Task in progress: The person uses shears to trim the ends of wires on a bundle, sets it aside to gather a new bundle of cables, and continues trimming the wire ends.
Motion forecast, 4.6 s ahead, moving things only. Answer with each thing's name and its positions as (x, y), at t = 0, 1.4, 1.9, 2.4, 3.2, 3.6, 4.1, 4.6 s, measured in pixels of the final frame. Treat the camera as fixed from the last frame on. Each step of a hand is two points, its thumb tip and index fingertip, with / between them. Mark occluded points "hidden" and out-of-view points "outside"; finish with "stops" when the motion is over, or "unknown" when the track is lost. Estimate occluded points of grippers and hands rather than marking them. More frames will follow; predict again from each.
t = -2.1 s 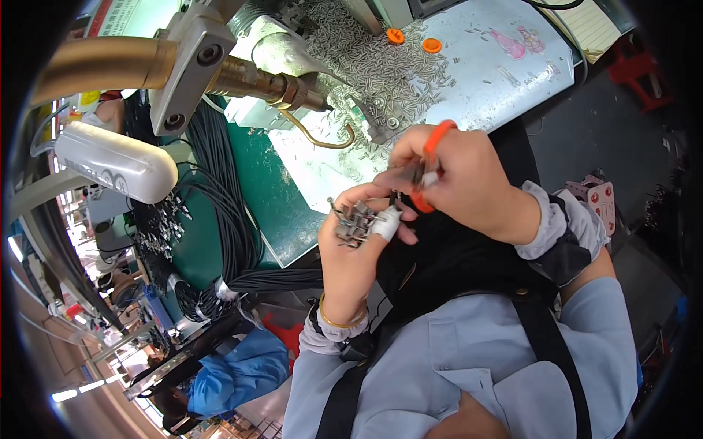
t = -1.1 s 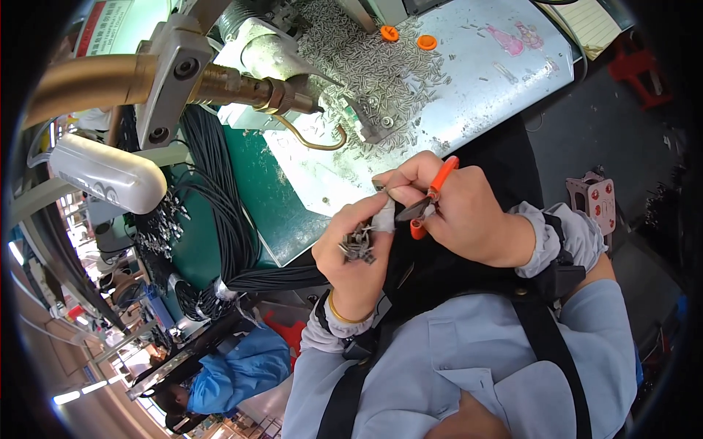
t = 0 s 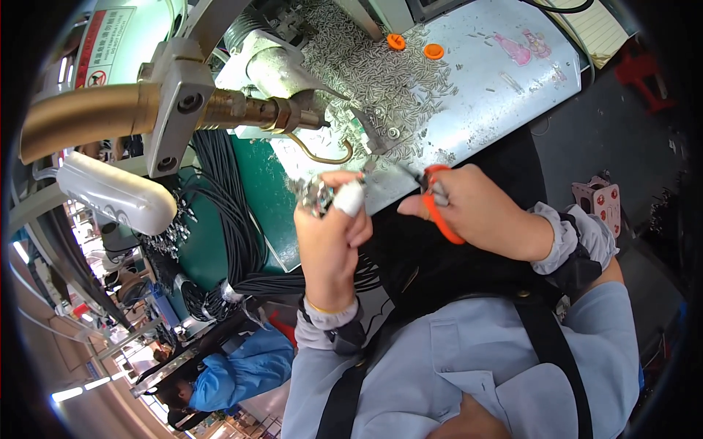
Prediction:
orange-handled shears: (428, 192) (413, 122) (417, 166) (414, 258) (438, 236) (434, 248) (436, 253) (441, 256)
bundle of black cables with metal connectors: (321, 198) (327, 191) (356, 223) (344, 225) (337, 230) (339, 228) (344, 234) (350, 231)
left hand: (352, 187)/(351, 178) (344, 184)/(355, 163) (389, 226)/(379, 197) (372, 227)/(371, 202) (372, 228)/(375, 211) (370, 233)/(374, 213) (386, 238)/(375, 218) (388, 244)/(384, 223)
right hand: (410, 208)/(440, 207) (385, 137)/(401, 139) (410, 188)/(414, 175) (392, 220)/(382, 203) (407, 211)/(397, 198) (408, 216)/(399, 209) (413, 219)/(405, 210) (411, 219)/(411, 215)

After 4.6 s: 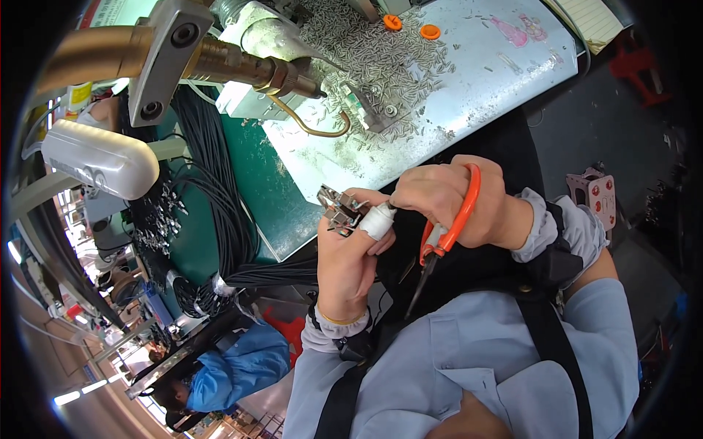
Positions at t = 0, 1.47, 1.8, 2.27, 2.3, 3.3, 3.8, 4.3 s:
orange-handled shears: (442, 236) (365, 87) (377, 89) (381, 154) (382, 147) (427, 208) (418, 193) (428, 155)
bundle of black cables with metal connectors: (345, 212) (312, 141) (307, 145) (350, 203) (349, 202) (330, 220) (310, 217) (305, 156)
left hand: (385, 225)/(380, 204) (325, 125)/(328, 123) (331, 134)/(335, 126) (375, 193)/(376, 179) (376, 194)/(377, 179) (371, 197)/(356, 184) (358, 196)/(349, 190) (333, 143)/(334, 138)
right hand: (409, 199)/(409, 192) (360, 101)/(376, 107) (365, 108)/(380, 110) (377, 164)/(393, 154) (380, 164)/(392, 154) (399, 175)/(391, 169) (406, 209)/(433, 190) (400, 172)/(429, 174)

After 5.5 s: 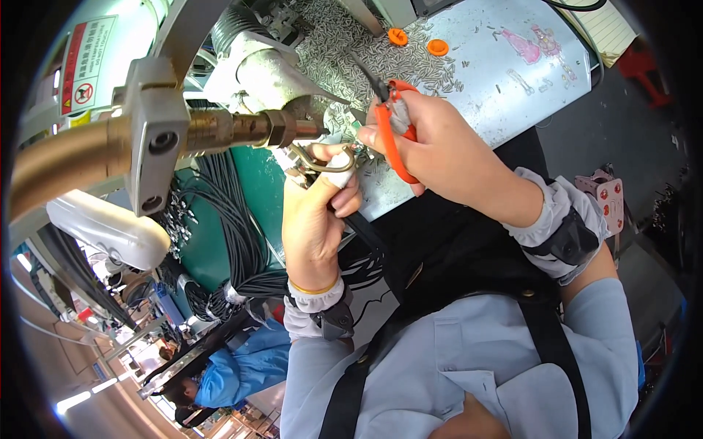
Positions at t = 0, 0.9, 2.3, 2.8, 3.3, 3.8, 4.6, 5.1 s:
orange-handled shears: (388, 113) (436, 236) (416, 213) (381, 102) (379, 104) (415, 122) (429, 249) (440, 211)
bundle of black cables with metal connectors: (311, 170) (331, 227) (322, 234) (308, 160) (315, 164) (309, 186) (340, 234) (345, 250)
left hand: (338, 162)/(339, 153) (374, 222)/(369, 193) (364, 209)/(356, 201) (335, 145)/(337, 137) (331, 148)/(334, 140) (342, 175)/(349, 158) (382, 226)/(378, 195) (384, 224)/(371, 208)
right hand: (370, 135)/(386, 141) (400, 190)/(391, 178) (408, 229)/(437, 215) (369, 128)/(390, 128) (370, 126)/(380, 126) (386, 145)/(393, 145) (418, 214)/(397, 201) (403, 204)/(403, 197)

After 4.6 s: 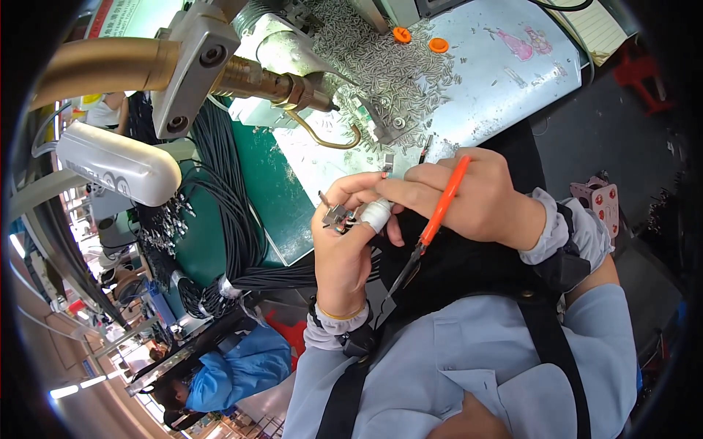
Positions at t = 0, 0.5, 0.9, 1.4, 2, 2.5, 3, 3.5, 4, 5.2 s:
orange-handled shears: (428, 230) (438, 194) (437, 197) (429, 201) (419, 120) (378, 95) (389, 99) (397, 211) (443, 223) (440, 242)
bundle of black cables with metal connectors: (341, 216) (345, 233) (359, 236) (330, 226) (318, 151) (316, 150) (312, 152) (364, 218) (330, 224) (339, 221)
left hand: (382, 209)/(378, 180) (383, 208)/(371, 191) (388, 206)/(375, 189) (377, 202)/(365, 189) (347, 136)/(344, 128) (333, 134)/(332, 131) (340, 142)/(344, 134) (396, 200)/(396, 175) (372, 209)/(369, 183) (383, 213)/(378, 201)
right hand: (417, 197)/(397, 183) (402, 186)/(403, 181) (407, 181)/(410, 181) (410, 204)/(434, 202) (392, 135)/(418, 143) (369, 112)/(386, 114) (373, 116)/(389, 116) (412, 190)/(402, 179) (407, 187)/(392, 179) (416, 202)/(406, 193)

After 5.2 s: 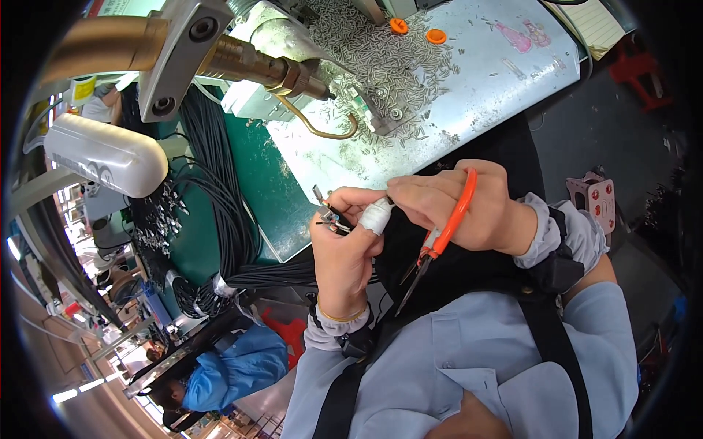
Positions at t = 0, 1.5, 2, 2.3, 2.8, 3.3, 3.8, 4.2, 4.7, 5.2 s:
orange-handled shears: (439, 236) (386, 86) (374, 89) (382, 95) (397, 185) (430, 227) (432, 194) (437, 167) (419, 194) (376, 90)
bundle of black cables with metal connectors: (334, 216) (306, 140) (309, 143) (306, 149) (368, 214) (338, 201) (347, 220) (329, 208) (319, 187) (306, 139)
left hand: (380, 208)/(374, 195) (335, 127)/(334, 118) (330, 128)/(332, 123) (335, 137)/(336, 129) (393, 197)/(394, 171) (372, 196)/(369, 180) (386, 196)/(370, 179) (380, 191)/(365, 177) (361, 175)/(351, 163) (331, 124)/(331, 121)
right hand: (414, 195)/(403, 185) (374, 104)/(387, 107) (365, 104)/(371, 106) (368, 112)/(377, 110) (388, 171)/(396, 164) (415, 184)/(395, 171) (398, 175)/(402, 169) (396, 171)/(405, 172) (404, 207)/(424, 201) (367, 104)/(380, 112)

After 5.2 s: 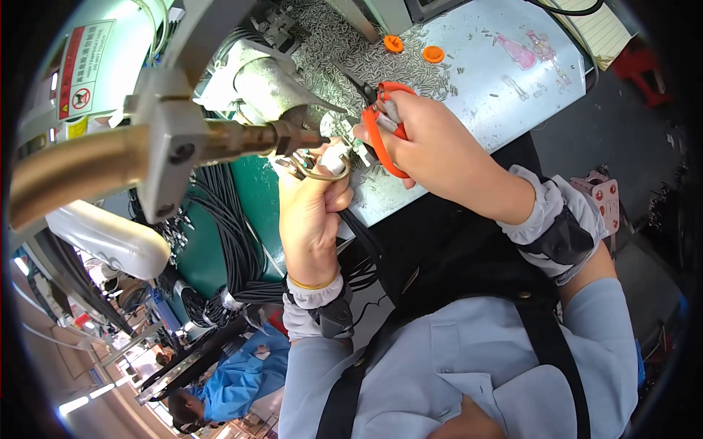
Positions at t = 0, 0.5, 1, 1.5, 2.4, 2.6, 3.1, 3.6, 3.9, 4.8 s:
orange-handled shears: (376, 114) (372, 118) (442, 163) (446, 264) (432, 255) (434, 242) (416, 227) (431, 204) (371, 114) (386, 123)
bundle of black cables with metal connectors: (305, 167) (307, 170) (330, 219) (331, 236) (335, 255) (337, 250) (327, 260) (311, 191) (303, 170) (304, 175)
left hand: (330, 151)/(330, 146) (328, 154)/(329, 148) (363, 206)/(366, 187) (371, 221)/(367, 203) (379, 237)/(369, 221) (383, 234)/(373, 216) (373, 233)/(357, 217) (345, 178)/(344, 162) (329, 158)/(332, 145) (336, 169)/(338, 156)
right hand: (367, 130)/(381, 136) (369, 129)/(386, 136) (407, 163)/(411, 153) (424, 202)/(405, 189) (414, 222)/(400, 218) (408, 208)/(401, 206) (402, 252)/(436, 229) (397, 214)/(420, 220) (358, 135)/(381, 141) (370, 144)/(375, 146)

